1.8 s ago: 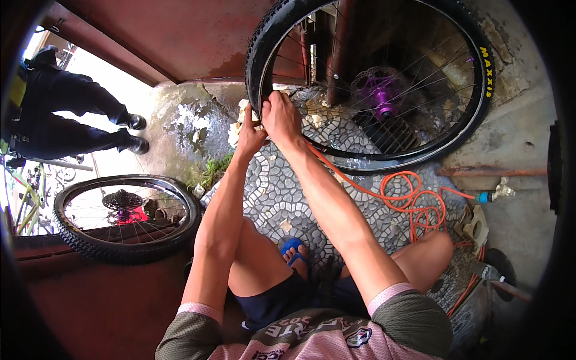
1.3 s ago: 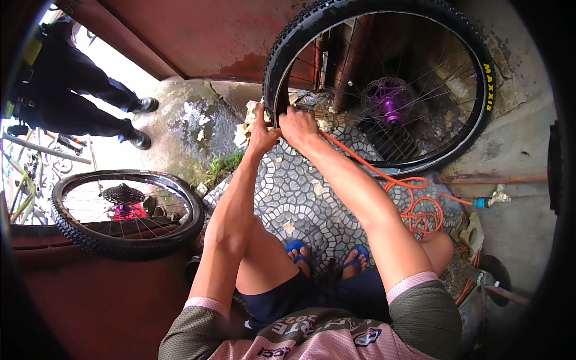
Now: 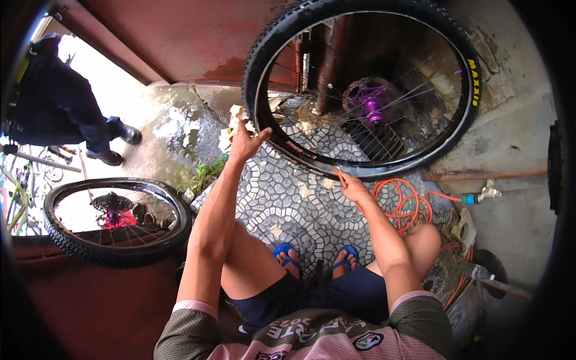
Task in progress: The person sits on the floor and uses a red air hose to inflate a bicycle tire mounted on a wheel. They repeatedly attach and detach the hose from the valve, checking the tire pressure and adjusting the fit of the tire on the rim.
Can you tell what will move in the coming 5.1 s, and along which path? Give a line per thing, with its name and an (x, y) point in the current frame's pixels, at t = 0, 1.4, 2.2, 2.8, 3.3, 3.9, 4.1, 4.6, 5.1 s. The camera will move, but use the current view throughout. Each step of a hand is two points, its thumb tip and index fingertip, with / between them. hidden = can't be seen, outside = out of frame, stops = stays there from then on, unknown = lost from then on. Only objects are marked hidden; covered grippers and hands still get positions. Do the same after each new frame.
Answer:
orange hose: (399, 205) (398, 211) (397, 195) (395, 184) (396, 179) (393, 180) stops
right hand: (343, 188)/(340, 169) (276, 138)/(278, 134) (279, 136)/(279, 134) (281, 136)/(279, 137) (287, 143)/(288, 144) (280, 138)/(282, 139) (276, 134)/(277, 134) (279, 137)/(280, 138) (279, 139)/(278, 138)

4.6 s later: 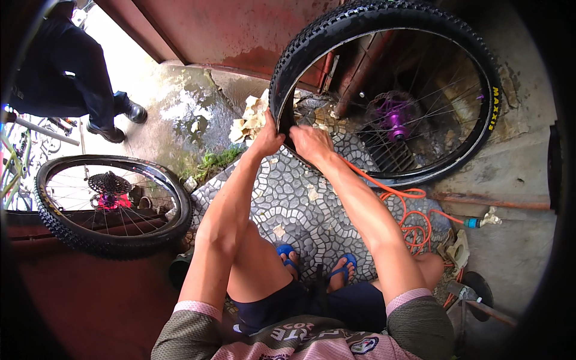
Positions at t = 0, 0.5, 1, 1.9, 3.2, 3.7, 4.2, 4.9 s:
orange hose: (401, 193) (402, 191) (403, 193) (403, 189) (405, 230) stops
left hand: (283, 134)/(262, 108) (278, 133)/(262, 105) (285, 134)/(269, 107) (284, 136)/(270, 108) (271, 135)/(254, 111) (270, 135)/(257, 113) (269, 136)/(266, 112) (274, 134)/(262, 106)
right hand: (296, 136)/(296, 137) (296, 138)/(295, 137) (294, 137)/(297, 137) (296, 133)/(296, 134) (345, 183)/(346, 181) (363, 182)/(361, 181) (359, 185)/(356, 184) (322, 171)/(321, 170)

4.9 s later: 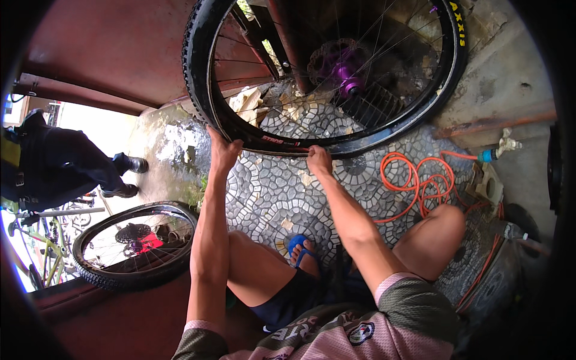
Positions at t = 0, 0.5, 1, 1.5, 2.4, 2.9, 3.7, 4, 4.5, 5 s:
bicycle wheel with black Maxxis tire and purple hub: (335, 61) (335, 67) (339, 68) (339, 67) (336, 69) (336, 69) (339, 80) (339, 79) (337, 79) (332, 78)
left hand: (237, 141)/(219, 122) (243, 146)/(224, 124) (245, 145)/(226, 125) (245, 146)/(223, 129) (239, 145)/(219, 124) (239, 143)/(222, 124) (207, 124)/(176, 94) (221, 122)/(181, 94) (225, 120)/(183, 95) (203, 132)/(202, 123)
right hand: (312, 152)/(311, 151) (339, 159)/(336, 158) (338, 162)/(339, 161) (335, 160)/(335, 156) (316, 161)/(316, 155) (359, 157)/(357, 159) (355, 154)/(353, 150) (372, 153)/(370, 149) (328, 161)/(327, 157) (332, 163)/(329, 160)

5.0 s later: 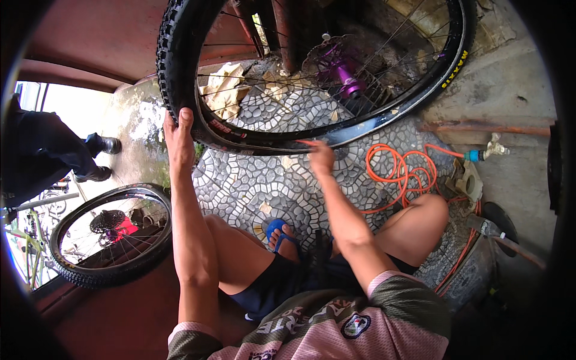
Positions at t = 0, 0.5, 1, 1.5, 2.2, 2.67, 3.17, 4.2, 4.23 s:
orange hose: (402, 175) (406, 176) (407, 173) (401, 168) (389, 173) (373, 169) (362, 171) (353, 181) (353, 180)
right hand: (315, 146)/(311, 142) (320, 146)/(319, 142) (356, 138)/(356, 136) (355, 139)/(355, 134) (334, 167)/(330, 160) (269, 207)/(268, 198) (266, 197)/(262, 187) (253, 196)/(249, 193) (252, 197)/(249, 195)

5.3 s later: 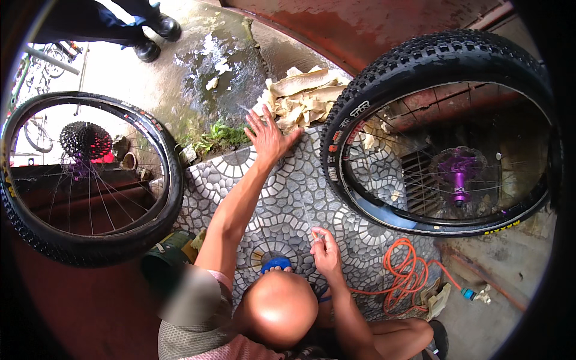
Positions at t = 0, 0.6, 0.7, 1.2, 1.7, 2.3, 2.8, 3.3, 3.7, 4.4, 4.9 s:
orange hose: (405, 272) (409, 273) (409, 272) (410, 270) (414, 271) (416, 274) (420, 279) (415, 282) (411, 263) (405, 260) (405, 262)
pile of crumpled beige scraps: (302, 96) (320, 85) (320, 84) (320, 84) (320, 84) (361, 107) (366, 109) stops
left hand: (304, 132)/(268, 106) (310, 130)/(310, 114) (308, 182)/(312, 163) (317, 149)/(322, 125) (349, 175)/(367, 167) (367, 146)/(375, 125) (307, 180)/(316, 159) (280, 172)/(285, 165) (309, 147)/(308, 135) (357, 226)/(347, 232) (355, 239)/(345, 213)
right hand: (317, 240)/(314, 231) (329, 240)/(326, 229) (332, 243)/(330, 233) (324, 242)/(323, 233) (350, 254)/(351, 245) (354, 265)/(355, 255) (393, 239)/(393, 233) (404, 211)/(400, 209) (393, 199)/(388, 198) (387, 215)/(386, 214) (382, 206)/(381, 203)

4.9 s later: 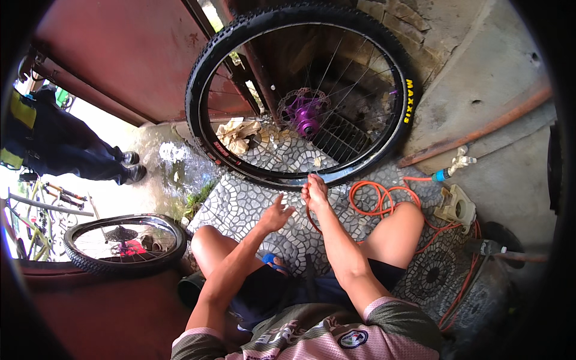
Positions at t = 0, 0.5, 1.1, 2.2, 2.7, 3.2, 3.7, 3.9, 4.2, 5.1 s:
orange hose: (373, 202) (379, 206) (369, 207) (367, 208) (366, 211) (367, 208) (361, 206) (362, 195) (364, 195) (404, 214)
left hand: (295, 207)/(284, 197) (306, 211)/(307, 217) (281, 218)/(283, 219) (281, 204)/(278, 207) (287, 212)/(283, 213) (287, 205)/(284, 205) (295, 206)/(291, 207) (310, 210)/(305, 218) (327, 223)/(316, 236) (301, 216)/(296, 223)
right hand: (312, 176)/(312, 175) (314, 180)/(317, 160) (318, 174)/(323, 168) (266, 158)/(268, 157) (256, 164)/(259, 164) (256, 151)/(260, 137) (287, 191)/(291, 191) (310, 170)/(303, 177) (310, 172)/(307, 180) (295, 180)/(295, 186)

